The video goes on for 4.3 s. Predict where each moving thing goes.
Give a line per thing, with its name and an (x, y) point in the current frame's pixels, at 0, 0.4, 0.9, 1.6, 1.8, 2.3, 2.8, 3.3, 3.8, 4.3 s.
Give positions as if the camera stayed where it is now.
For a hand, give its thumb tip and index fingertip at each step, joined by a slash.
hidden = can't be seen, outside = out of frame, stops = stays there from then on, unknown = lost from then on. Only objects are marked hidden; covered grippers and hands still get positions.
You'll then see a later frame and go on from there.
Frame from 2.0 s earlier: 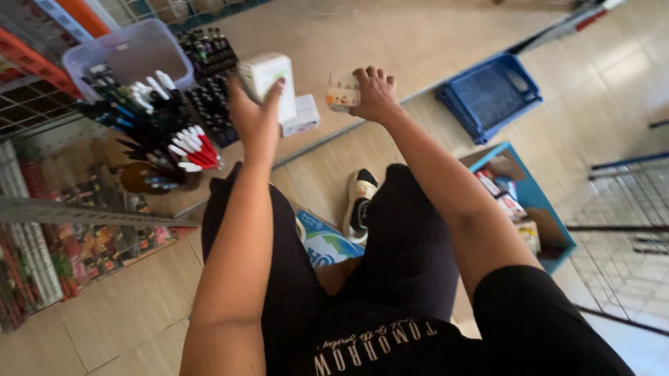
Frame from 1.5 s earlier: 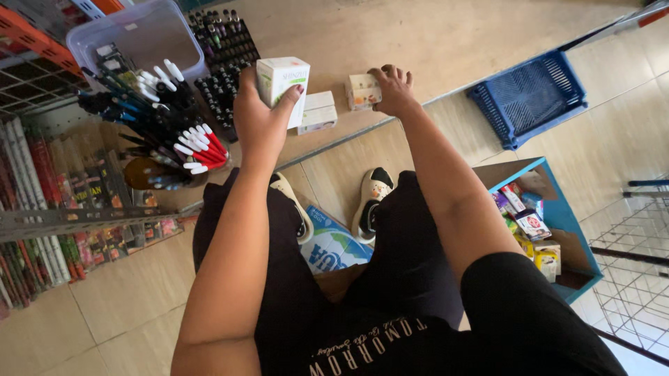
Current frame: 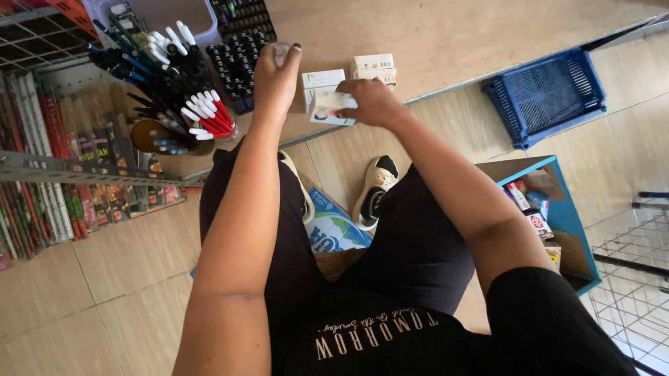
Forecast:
white soap box with pink face print: (332, 107) (330, 85) (336, 90) (328, 112) (326, 110) (306, 89) (296, 78) (310, 65) stops
pair of white soap boxes: (323, 84) (323, 84) (323, 84) (323, 84) (314, 83) (297, 62) (288, 54) (300, 41) stops
pair of beige Giv soap boxes: (374, 70) (374, 70) (374, 70) (374, 70) (374, 70) (374, 70) (374, 70) (369, 75) (337, 47) (335, 37)
left hand: (296, 48)/(290, 51) (316, 58)/(288, 53) (333, 104)/(314, 86) (306, 79)/(286, 73) (297, 77)/(279, 74) (279, 83)/(261, 83) (278, 83)/(259, 85) (286, 82)/(265, 83) (298, 82)/(277, 85) (301, 85)/(280, 86)
right hand: (338, 116)/(340, 91) (336, 88)/(332, 73) (341, 107)/(337, 70) (337, 121)/(334, 97) (334, 120)/(322, 71) (316, 90)/(302, 40) (305, 78)/(291, 30) (393, 103)/(384, 53) (357, 64)/(352, 29) (354, 54)/(348, 11)

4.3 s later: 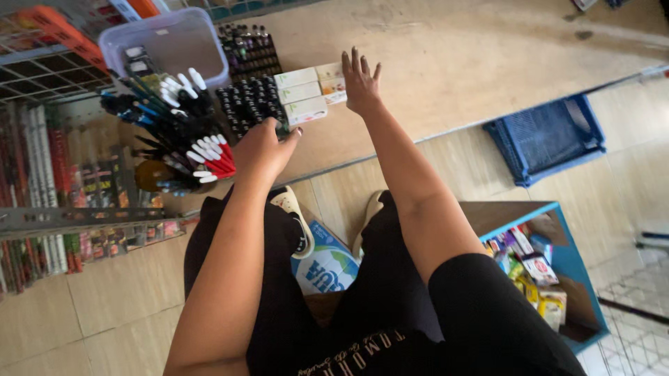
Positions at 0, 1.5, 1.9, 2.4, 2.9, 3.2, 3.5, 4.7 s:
pair of beige Giv soap boxes: (332, 82) (368, 86) stops
blue cardboard box of soaps: (537, 272) (509, 270) (504, 267) (507, 287) stops
light blue soap pack: hidden (520, 274) (520, 274) (520, 274) (524, 274) (515, 284) (504, 271) (492, 274)
stack of yellow Nuvo soap packs: hidden (520, 321) (520, 321) (520, 321) (520, 321) (520, 321) (513, 316) (489, 296)
left hand: (298, 133)/(277, 132) (458, 303)/(464, 285) (444, 288)/(451, 266) (442, 292)/(459, 262) (469, 284)/(476, 256) (484, 276)/(474, 257) (477, 266)/(462, 250) (472, 267)/(466, 255)
right hand: (351, 94)/(345, 54) (458, 299)/(466, 302) (449, 303)/(454, 307) (482, 275)/(491, 269) (511, 270)/(513, 263) (502, 265)/(497, 255) (462, 267)/(488, 256) (481, 290)/(489, 296)

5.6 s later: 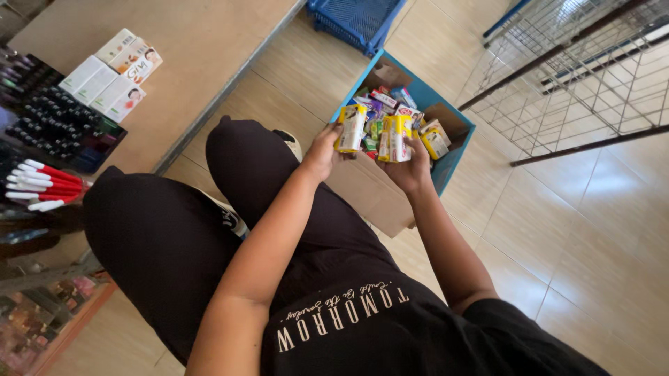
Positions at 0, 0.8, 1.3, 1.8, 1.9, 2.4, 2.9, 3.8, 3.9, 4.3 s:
stack of yellow Nuvo soap packs: (383, 136) (368, 125) (373, 127) (371, 126) (373, 125) (372, 132) (377, 129) (362, 133) (363, 137) (367, 126)
left hand: (340, 122)/(350, 122) (344, 119)/(349, 118) (354, 125)/(354, 118) (353, 125)/(355, 120) (355, 126)/(356, 120) (361, 132)/(358, 124) (343, 123)/(349, 120) (363, 134)/(351, 122) (364, 137)/(350, 121) (362, 141)/(353, 127)
right hand: (405, 136)/(389, 125) (389, 124)/(376, 115) (397, 124)/(390, 116) (394, 133)/(393, 112) (392, 133)/(395, 111) (381, 136)/(376, 123) (404, 133)/(400, 119) (360, 140)/(365, 120) (363, 141)/(366, 122) (377, 127)/(376, 114)

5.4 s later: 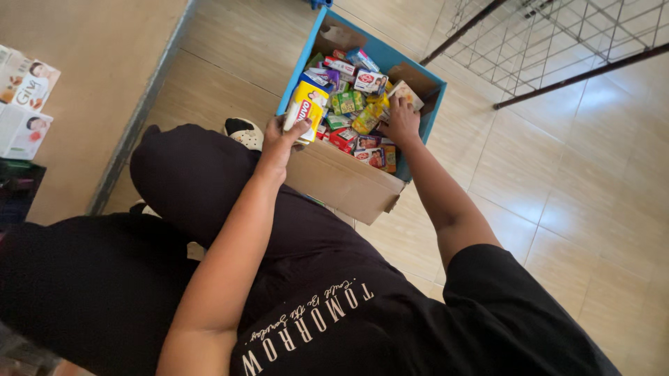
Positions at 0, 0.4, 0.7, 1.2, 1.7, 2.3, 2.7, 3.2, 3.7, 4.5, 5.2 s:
stack of yellow Nuvo soap packs: (306, 110) (302, 111) (306, 105) (305, 103) (173, 70) outside outside outside outside outside outside
pair of yellow Nuvo soap packs: (395, 104) (385, 93) (356, 106) (335, 102) (301, 99) (89, 99) (90, 96) (88, 104) (94, 108) (96, 93) (85, 98)
left hand: (305, 122)/(295, 116) (302, 122)/(291, 116) (306, 118)/(294, 110) (303, 114)/(301, 109) (157, 96)/(173, 76) outside outside outside outside outside outside
right hand: (380, 128)/(393, 100) (383, 99)/(393, 86) (372, 103)/(365, 86) (349, 102)/(349, 81) (320, 84)/(289, 84) (80, 92)/(95, 88) (122, 106)/(91, 81) (126, 109)/(104, 86) (126, 121)/(93, 78) (105, 102)/(103, 59) (94, 107)/(76, 78)

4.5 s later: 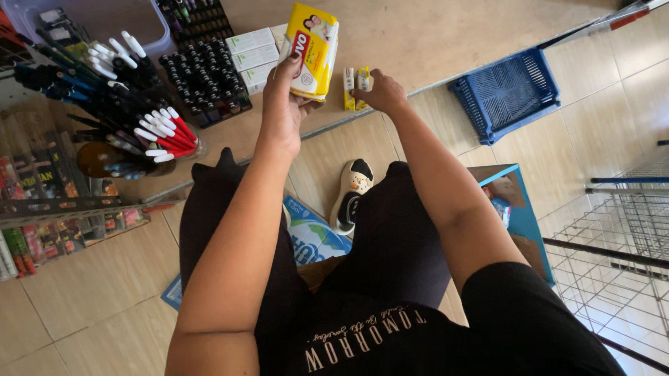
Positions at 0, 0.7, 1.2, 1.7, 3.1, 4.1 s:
stack of yellow Nuvo soap packs: (309, 51) (259, 39) (260, 42) (258, 47) (303, 76) (342, 68)
pair of yellow Nuvo soap packs: (356, 89) (354, 89) (351, 74) (331, 35) hidden (340, 31)
left hand: (291, 62)/(300, 58) (236, 54)/(258, 46) (239, 56)/(260, 48) (236, 60)/(257, 53) (314, 100)/(287, 71) (324, 116)/(297, 97)
right hand: (352, 96)/(374, 72) (348, 94)/(356, 71) (351, 84)/(360, 61) (340, 43)/(332, 20) (323, 105)/(277, 47) (348, 91)/(349, 54)

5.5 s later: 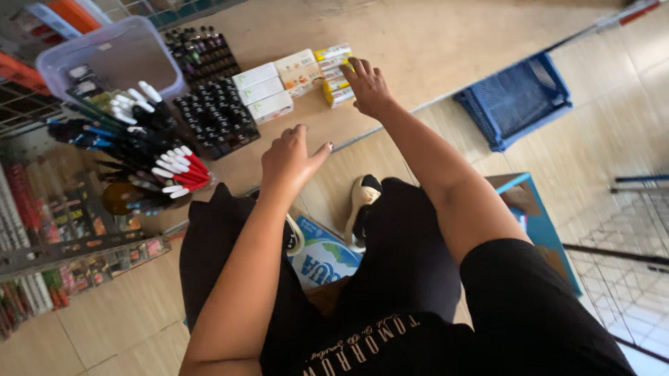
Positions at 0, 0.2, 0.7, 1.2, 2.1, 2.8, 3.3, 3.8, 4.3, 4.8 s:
red and white soap pack: hidden hidden (461, 259) (461, 259) (458, 255) (467, 252) (463, 215) (446, 204) (432, 199) (328, 109)
single yellow Nuvo soap pack: hidden hidden hidden hidden hidden hidden hidden (449, 226) (476, 221) (418, 165)
left hand: (329, 148)/(303, 135) (337, 148)/(309, 130) (403, 158)/(401, 137) (443, 236)/(440, 224) (431, 251)/(438, 225) (440, 242)/(439, 224) (454, 212)/(446, 204) (439, 200)/(432, 195) (431, 192)/(426, 191) (331, 99)/(326, 91)
right hand: (356, 106)/(344, 68) (371, 102)/(378, 54) (495, 250)/(513, 234) (465, 267)/(478, 253) (445, 256)/(458, 253) (454, 256)/(470, 244) (465, 215)/(463, 206) (426, 231)/(433, 223) (482, 235)/(482, 221) (422, 173)/(422, 155)

